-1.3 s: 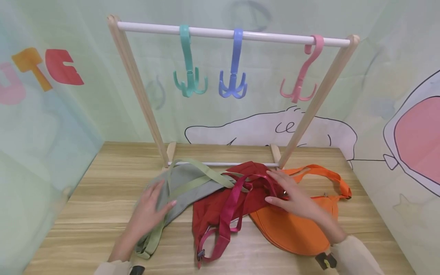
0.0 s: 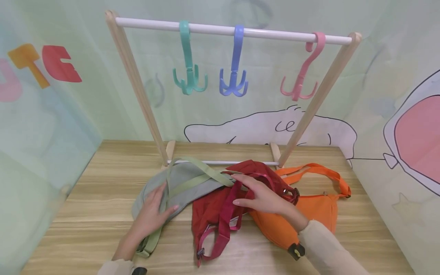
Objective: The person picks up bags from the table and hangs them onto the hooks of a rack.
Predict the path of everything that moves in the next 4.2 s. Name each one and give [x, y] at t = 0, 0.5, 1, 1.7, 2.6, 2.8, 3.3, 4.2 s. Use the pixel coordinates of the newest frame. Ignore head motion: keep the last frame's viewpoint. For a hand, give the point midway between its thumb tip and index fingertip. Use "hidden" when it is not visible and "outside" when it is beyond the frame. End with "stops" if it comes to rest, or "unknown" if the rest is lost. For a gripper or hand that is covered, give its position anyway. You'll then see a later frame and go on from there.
left hand: [165, 192] [167, 190] [169, 188] [169, 185] [168, 180] [168, 178] [170, 173] [182, 172]
right hand: [224, 188] [220, 186] [214, 181] [209, 175] [207, 176] [207, 177] stops

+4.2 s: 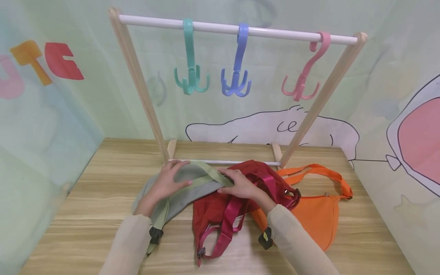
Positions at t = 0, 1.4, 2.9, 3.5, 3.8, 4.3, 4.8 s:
left hand: [183, 171] [186, 186] [182, 191] stops
right hand: [210, 179] [211, 180] [212, 186] [213, 187] stops

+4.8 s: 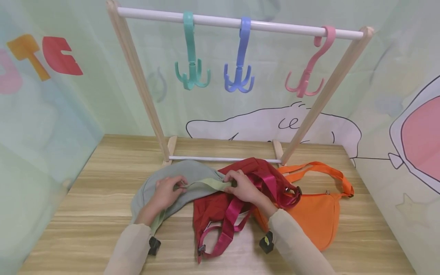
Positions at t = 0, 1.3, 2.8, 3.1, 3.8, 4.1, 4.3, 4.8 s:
gray waist bag with green strap: [183, 190] [182, 189] [183, 184] [184, 181] [187, 178] [188, 177] [190, 176] [192, 174]
left hand: [179, 186] [177, 178] [177, 170] [177, 166] [179, 160] stops
right hand: [216, 185] [220, 185] [226, 166] [228, 160] [227, 160] [229, 159] stops

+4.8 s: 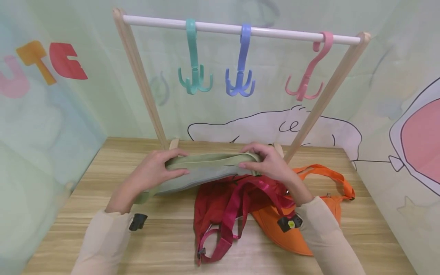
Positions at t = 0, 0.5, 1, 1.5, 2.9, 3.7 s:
left hand: [182, 165] [182, 164] [185, 165] [185, 165] [174, 149] unknown

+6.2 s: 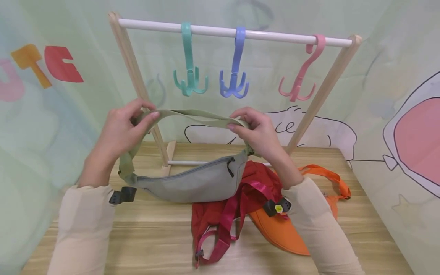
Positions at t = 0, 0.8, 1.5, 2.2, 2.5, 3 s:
gray waist bag with green strap: [193, 185] [192, 180] [191, 176] [191, 172] stops
left hand: [152, 115] [149, 106] [146, 97] [146, 88] [144, 83] [145, 77]
right hand: [222, 124] [220, 113] [217, 108] [218, 99] [216, 95] [214, 97]

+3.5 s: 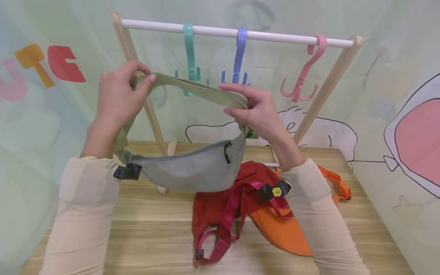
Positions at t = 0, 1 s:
right hand: [216, 100] [218, 84]

